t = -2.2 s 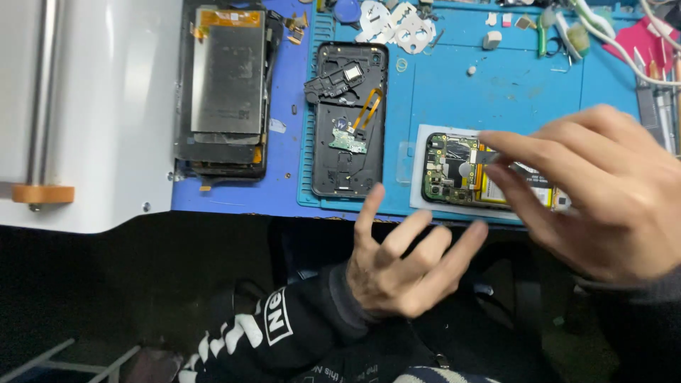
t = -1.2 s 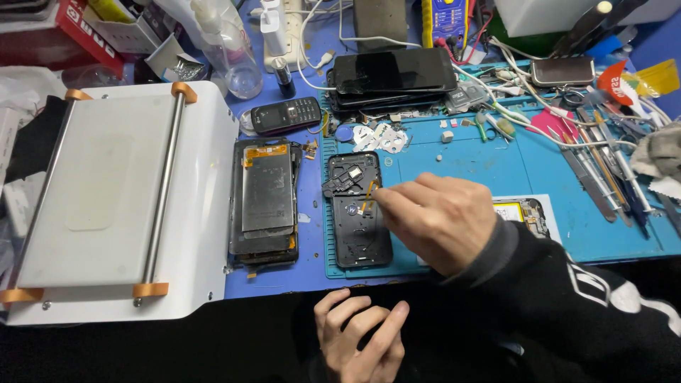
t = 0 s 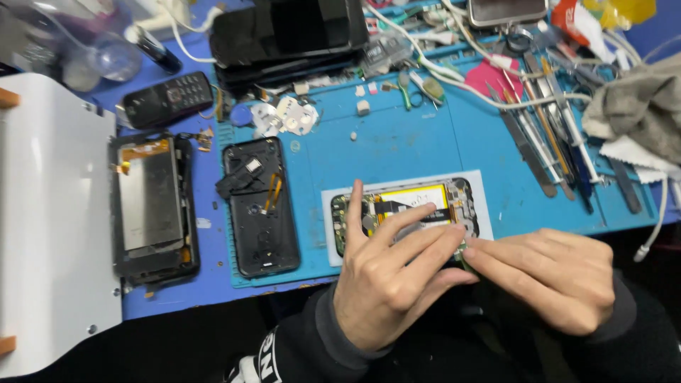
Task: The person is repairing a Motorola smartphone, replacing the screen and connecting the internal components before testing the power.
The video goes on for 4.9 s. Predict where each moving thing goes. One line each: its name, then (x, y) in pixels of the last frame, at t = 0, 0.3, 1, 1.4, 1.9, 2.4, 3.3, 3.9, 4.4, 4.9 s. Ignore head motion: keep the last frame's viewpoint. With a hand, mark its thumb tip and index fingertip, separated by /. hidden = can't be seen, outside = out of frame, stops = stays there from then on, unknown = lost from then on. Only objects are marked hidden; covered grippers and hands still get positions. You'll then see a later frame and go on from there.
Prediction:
small green circuit board: (461, 252) (499, 223) (460, 193) (460, 193) (466, 197) stops
left hand: (469, 282)/(459, 232) (451, 258)/(433, 198) (451, 249)/(428, 178) (452, 248)/(431, 180) (456, 251)/(433, 182) (465, 244)/(442, 174) (463, 242)/(441, 180) (455, 251)/(452, 203) (468, 263)/(460, 202) (475, 273)/(457, 203)
right hand: (486, 264)/(475, 242) (510, 241)/(504, 222) (490, 207)/(473, 188) (492, 210)/(471, 188) (511, 220)/(506, 202) (496, 214)/(482, 191) (504, 217)/(497, 198) (502, 211)/(485, 192) (501, 214)/(471, 192) (499, 214)/(469, 194)

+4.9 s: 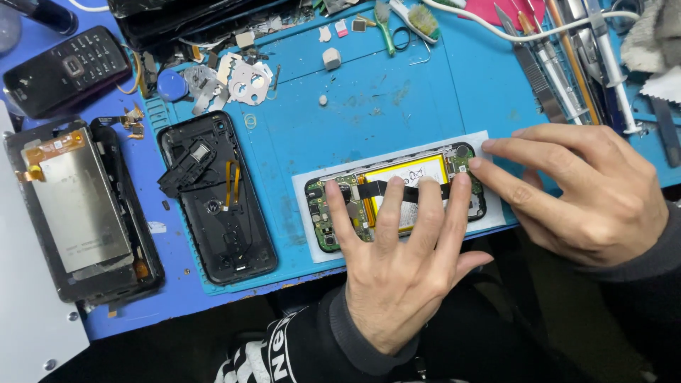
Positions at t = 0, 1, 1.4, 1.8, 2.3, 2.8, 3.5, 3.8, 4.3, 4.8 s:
left hand: (481, 259)/(461, 178) (467, 251)/(459, 186) (465, 249)/(458, 185) (465, 247)/(451, 188) (465, 245)/(455, 189) (470, 240)/(454, 191) (492, 244)/(488, 183) (490, 252)/(487, 186) (492, 254)/(492, 189) (490, 252)/(493, 187)
right hand: (514, 185)/(475, 163) (496, 198)/(461, 172) (491, 196)/(462, 168) (474, 206)/(448, 172) (474, 197)/(447, 162) (479, 198)/(459, 166) (510, 180)/(497, 150) (509, 193)/(489, 158) (504, 197)/(492, 161) (502, 201)/(487, 159)

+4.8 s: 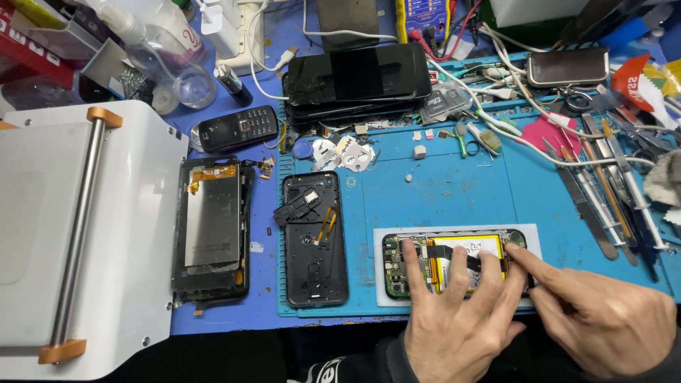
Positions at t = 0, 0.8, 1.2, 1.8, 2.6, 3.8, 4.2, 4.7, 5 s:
Motorola smartphone: (455, 264) (455, 264) (455, 264) (455, 264) (455, 264) (455, 264) (455, 264) (455, 264) (447, 278)
left hand: (518, 328)/(518, 261) (503, 323)/(502, 258) (505, 323)/(505, 259) (502, 324)/(501, 262) (505, 322)/(504, 264) (545, 352)/(493, 254) outside/(484, 258) (421, 301)/(390, 225) (437, 322)/(427, 250)
right hand: (528, 291)/(514, 250) (531, 279)/(510, 250) (525, 282)/(501, 240) (518, 289)/(497, 246) (537, 287)/(512, 250) (532, 287)/(511, 254) (533, 292)/(506, 258) (527, 287)/(520, 253) (505, 301)/(524, 252)

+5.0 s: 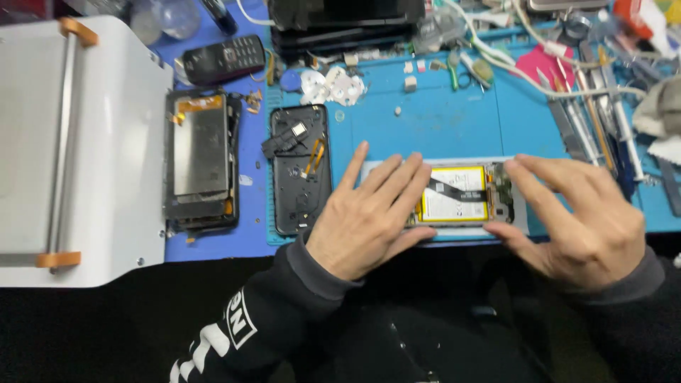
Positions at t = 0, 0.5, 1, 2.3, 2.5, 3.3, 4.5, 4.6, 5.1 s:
Motorola smartphone: (442, 195) (437, 197) (435, 186) (464, 175) stops
left hand: (431, 231)/(425, 162) (423, 220)/(421, 169) (437, 215)/(434, 144) (432, 179)/(398, 116) (432, 182)/(396, 117) (432, 182)/(392, 117) (436, 180)/(401, 117) stops
right hand: (495, 212)/(517, 163) (449, 232)/(450, 171) (454, 206)/(435, 173) (454, 159)/(455, 149) (453, 162)/(470, 156) (461, 163)/(471, 161) (447, 158)/(458, 162) stops

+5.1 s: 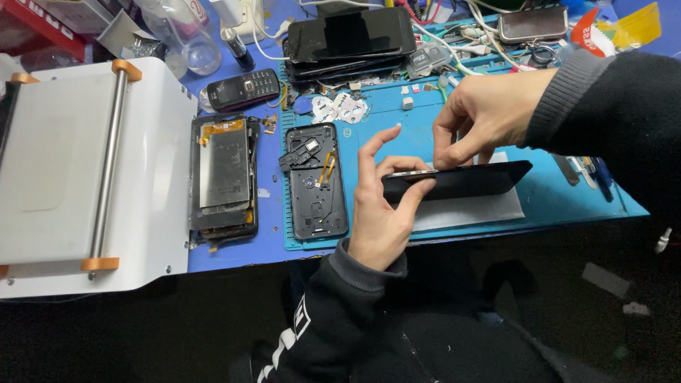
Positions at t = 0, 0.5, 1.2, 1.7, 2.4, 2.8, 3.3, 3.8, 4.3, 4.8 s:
Motorola smartphone: (454, 182) (454, 181) (455, 183) (454, 182) (446, 179) (450, 141) (431, 164) (438, 136) (427, 150) (425, 149)
left hand: (431, 182)/(396, 129) (429, 182)/(396, 130) (429, 184)/(395, 130) (431, 184)/(393, 130) (348, 172)/(379, 128) (413, 174)/(366, 128) (409, 153)/(419, 152) (396, 157)/(400, 133) (416, 149)/(413, 137) (406, 148)/(411, 143)
right hand: (438, 167)/(448, 171) (436, 167)/(450, 170) (438, 166)/(454, 169) (455, 159)/(452, 160) (476, 171)/(464, 147) (488, 138)/(478, 121) (472, 185)/(465, 166) (475, 161)/(473, 148) (458, 176)/(461, 161) (459, 176)/(461, 159)

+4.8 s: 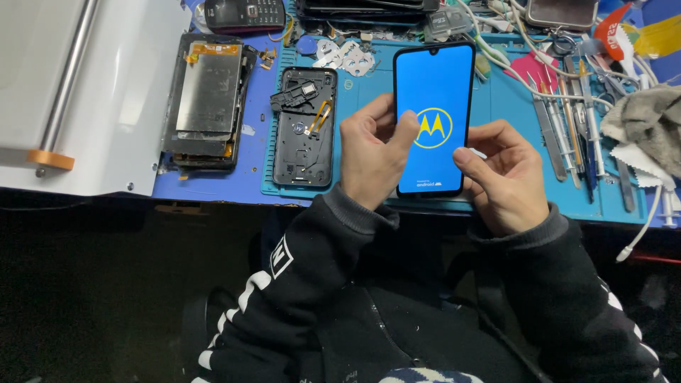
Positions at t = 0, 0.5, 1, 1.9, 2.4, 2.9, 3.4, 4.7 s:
Motorola smartphone: (432, 120) (435, 119) (443, 102) (448, 98) (448, 100) (452, 98) (447, 102) (444, 115)
left hand: (413, 114)/(419, 111) (400, 95)/(424, 101) (415, 129)/(423, 112) (419, 126)/(422, 107) (416, 128)/(421, 110) (421, 126)/(425, 106) (414, 125)/(421, 106) (409, 133)/(420, 118)
right hand: (461, 154)/(466, 138) (462, 153)/(466, 137) (463, 144)/(476, 120) (459, 149)/(474, 110) (455, 151)/(472, 113) (456, 153)/(473, 114) (466, 152)/(473, 118) (475, 148)/(462, 134)

